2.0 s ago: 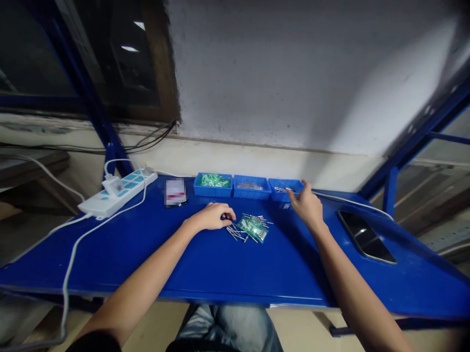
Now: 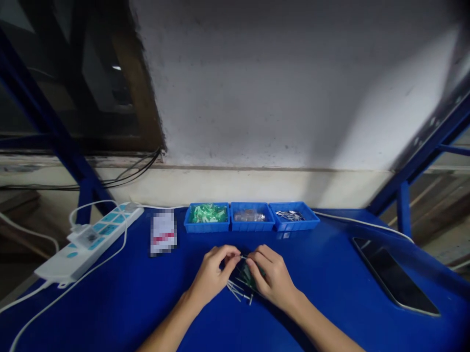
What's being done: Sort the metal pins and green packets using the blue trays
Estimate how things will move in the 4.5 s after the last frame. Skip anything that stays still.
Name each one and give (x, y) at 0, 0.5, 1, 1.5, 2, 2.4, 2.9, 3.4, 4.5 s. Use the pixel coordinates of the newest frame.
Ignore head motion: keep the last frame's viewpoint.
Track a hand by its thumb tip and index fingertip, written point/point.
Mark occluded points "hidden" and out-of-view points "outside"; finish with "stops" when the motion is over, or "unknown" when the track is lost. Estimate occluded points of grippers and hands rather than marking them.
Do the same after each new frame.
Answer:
thin metal pin: (243, 257) (242, 258) (240, 257) (240, 256) (241, 259) (241, 261) (241, 261) (238, 261) (239, 268)
left hand: (236, 257)/(238, 255) (237, 257)/(239, 259) (233, 253)/(235, 257) (233, 252)/(232, 264) (235, 255)/(234, 268) (235, 257)/(236, 261) (235, 256)/(233, 270) (232, 254)/(231, 268) (232, 265)/(235, 270)

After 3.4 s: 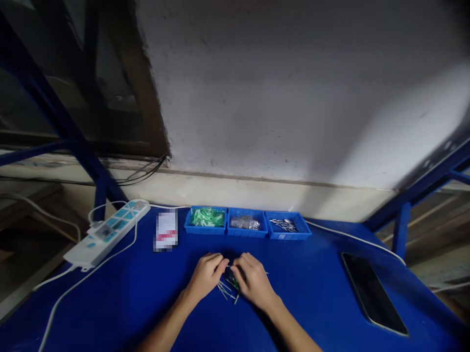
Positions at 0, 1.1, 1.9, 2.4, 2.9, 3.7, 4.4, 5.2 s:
left hand: (225, 258)/(223, 271) (224, 269)/(226, 273) (222, 266)/(222, 274) (220, 270)/(222, 275) (238, 258)/(239, 259) (231, 252)/(235, 253) (236, 256)/(240, 257) (235, 252)/(237, 256)
right hand: (234, 266)/(234, 270) (232, 274)/(233, 274) (236, 272)/(233, 270) (237, 275)/(234, 277) (282, 231)/(284, 230) (243, 253)/(242, 250) (244, 256)/(240, 254) (241, 258)/(239, 261)

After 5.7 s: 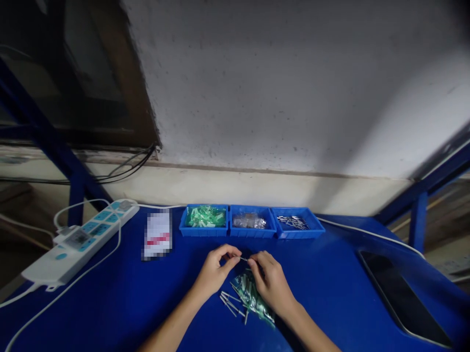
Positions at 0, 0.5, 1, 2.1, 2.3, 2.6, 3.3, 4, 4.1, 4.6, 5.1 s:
thin metal pin: (244, 259) (245, 261) (245, 260) (241, 269) (243, 268) (244, 264) (244, 262) (245, 264) (245, 264) (242, 267) (255, 256)
left hand: (238, 256)/(241, 257) (238, 257)/(241, 260) (234, 257)/(240, 260) (230, 261)/(241, 266) (232, 265)/(242, 260) (236, 263)/(241, 265) (239, 259)/(242, 264) (240, 261)/(240, 275) (240, 261)/(238, 277) (236, 259)/(238, 268) (231, 262)/(233, 266)
right hand: (251, 261)/(248, 267) (250, 265)/(247, 265) (249, 264)/(246, 262) (251, 265)/(244, 266) (253, 264)/(247, 266) (251, 262)/(248, 268) (249, 265)/(249, 277) (249, 266)/(253, 283) (249, 265)/(255, 284) (246, 268)/(249, 285) (269, 261)/(265, 263)

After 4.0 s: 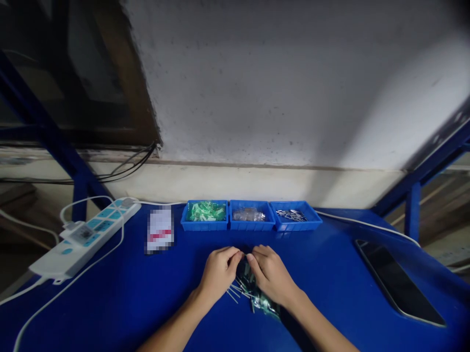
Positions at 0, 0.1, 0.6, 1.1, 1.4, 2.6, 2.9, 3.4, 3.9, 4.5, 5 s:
thin metal pin: (245, 254) (245, 254) (243, 257) (255, 245) hidden hidden hidden hidden hidden hidden hidden
left hand: (240, 251)/(241, 264) (241, 251)/(239, 266) (237, 249)/(238, 257) (232, 252)/(233, 256) (231, 274)/(236, 274) (236, 247)/(233, 263) (239, 253)/(241, 258) (240, 253)/(236, 268) (242, 256)/(243, 258) (239, 252)/(241, 252) (238, 252)/(238, 256)
right hand: (249, 255)/(254, 271) (249, 254)/(255, 272) (246, 257)/(250, 273) (268, 249)/(264, 251) (307, 224)/(310, 220) (248, 259)/(245, 261) (249, 257)/(246, 263) (251, 258)/(247, 260) (252, 257)/(252, 265) (250, 257)/(253, 269) (251, 257)/(248, 258)

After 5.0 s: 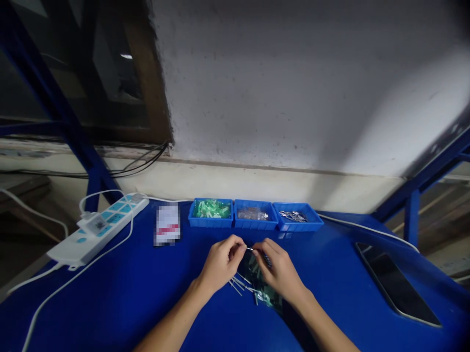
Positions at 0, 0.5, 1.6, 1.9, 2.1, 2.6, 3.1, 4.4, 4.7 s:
thin metal pin: (249, 248) (249, 248) (250, 249) (251, 248) (251, 247) (251, 250) (311, 233) hidden hidden
small green plastic packet: (253, 267) (253, 267) (253, 267) (253, 267) (253, 267) (253, 267) (253, 267) (257, 242) (248, 248)
left hand: (244, 246)/(243, 250) (242, 244)/(240, 256) (245, 246)/(244, 255) (246, 249)/(247, 251) (244, 246)/(244, 255) (245, 246)/(245, 253) (255, 270)/(251, 252) (245, 243)/(249, 246) (242, 239)/(242, 239)
right hand: (256, 252)/(252, 253) (256, 254)/(253, 250) (256, 254)/(254, 251) (259, 251)/(256, 255) (257, 255)/(254, 249) (257, 253)/(254, 255) (307, 237)/(309, 234) (263, 248)/(261, 248) (259, 255)/(248, 254)

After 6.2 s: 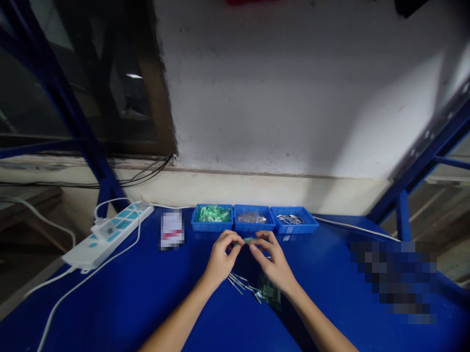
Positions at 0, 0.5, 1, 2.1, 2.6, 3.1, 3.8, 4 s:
small green plastic packet: (249, 241) (252, 247) (247, 248) (261, 237) (256, 240) (248, 249) (249, 264) (243, 264)
left hand: (240, 243)/(244, 246) (245, 258)/(257, 264) (238, 239)/(245, 253) unknown
right hand: (253, 245)/(247, 245) (259, 238)/(257, 245) (257, 258)/(249, 250) (269, 245)/(261, 237) (265, 250)/(258, 240) (259, 254)/(253, 250) (251, 251)/(248, 243) (249, 254)/(245, 250)

